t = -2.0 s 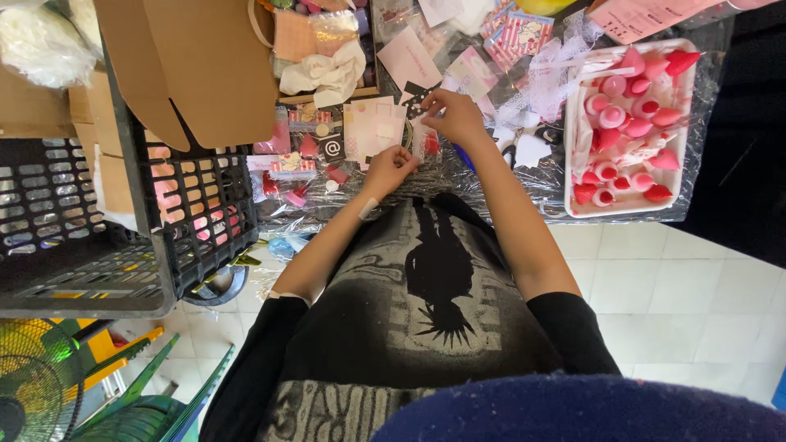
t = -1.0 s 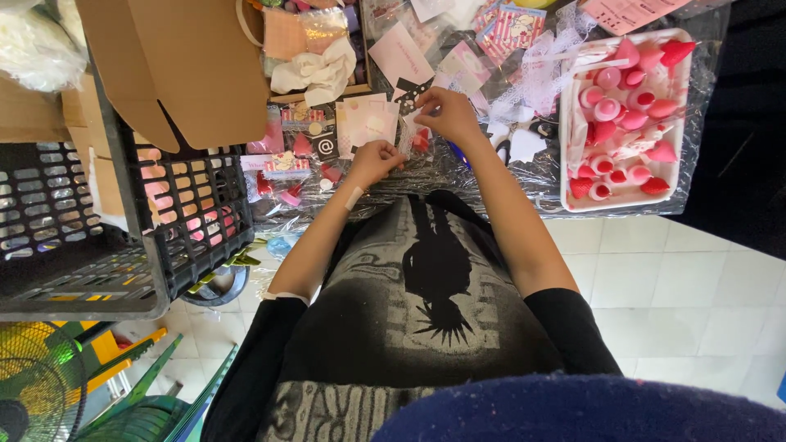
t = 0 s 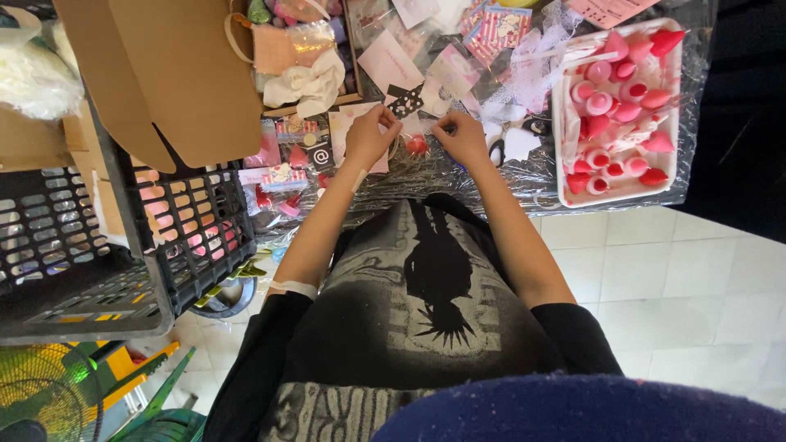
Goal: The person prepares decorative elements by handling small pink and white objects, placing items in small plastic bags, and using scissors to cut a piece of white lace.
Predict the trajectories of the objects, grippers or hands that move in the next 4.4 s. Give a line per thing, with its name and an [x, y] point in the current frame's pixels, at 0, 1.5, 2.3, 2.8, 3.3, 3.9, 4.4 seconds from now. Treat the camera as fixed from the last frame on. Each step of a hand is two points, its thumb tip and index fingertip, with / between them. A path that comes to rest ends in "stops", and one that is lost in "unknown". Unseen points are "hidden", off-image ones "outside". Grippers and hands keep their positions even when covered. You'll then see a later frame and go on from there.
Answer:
short white lace strip: [416, 125] [412, 129] [414, 127] [369, 104] [365, 87] [443, 93] [456, 88]
left hand: [401, 126]/[392, 122] [395, 131]/[392, 132] [397, 130]/[395, 131] [358, 106]/[354, 105] [355, 93]/[350, 93] [434, 91]/[430, 83] [451, 93]/[449, 84]
right hand: [434, 127]/[440, 125] [432, 131]/[434, 128] [441, 128]/[440, 119] [447, 128]/[449, 115] [436, 130]/[438, 118] [451, 111]/[449, 90] [612, 4]/[617, 5]

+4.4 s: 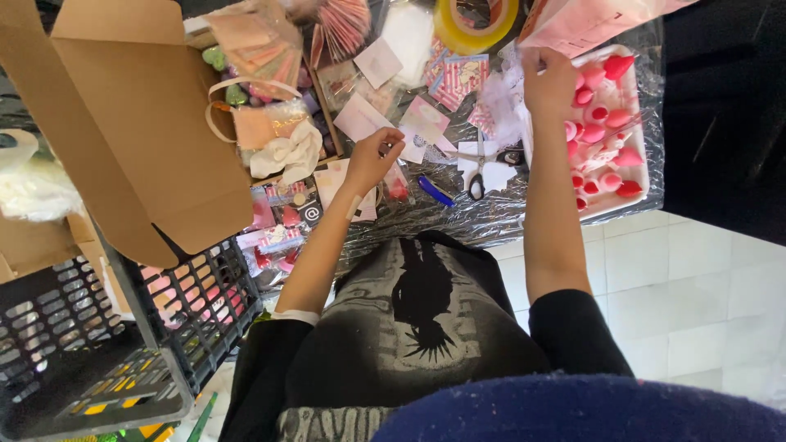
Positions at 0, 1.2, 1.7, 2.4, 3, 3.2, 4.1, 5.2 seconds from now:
short white lace strip: [407, 141] [371, 161] [381, 156] [391, 153] [400, 149] [403, 148] [394, 179] [383, 181]
bundle of white lace ribbon: [506, 98] [490, 91] [492, 87] [483, 75] [483, 131] stops
left hand: [403, 146]/[400, 138] [376, 171]/[372, 154] [375, 169]/[372, 154] [385, 156]/[384, 139] [389, 146]/[390, 135] [394, 154]/[399, 133] [382, 183]/[374, 182] [366, 183]/[363, 180]
right hand: [529, 51]/[533, 51] [489, 62]/[490, 58] [493, 54]/[496, 47] [468, 113]/[470, 104] [418, 150]/[424, 147] [419, 161]/[416, 152] [410, 178]/[414, 170] [403, 182]/[408, 175]

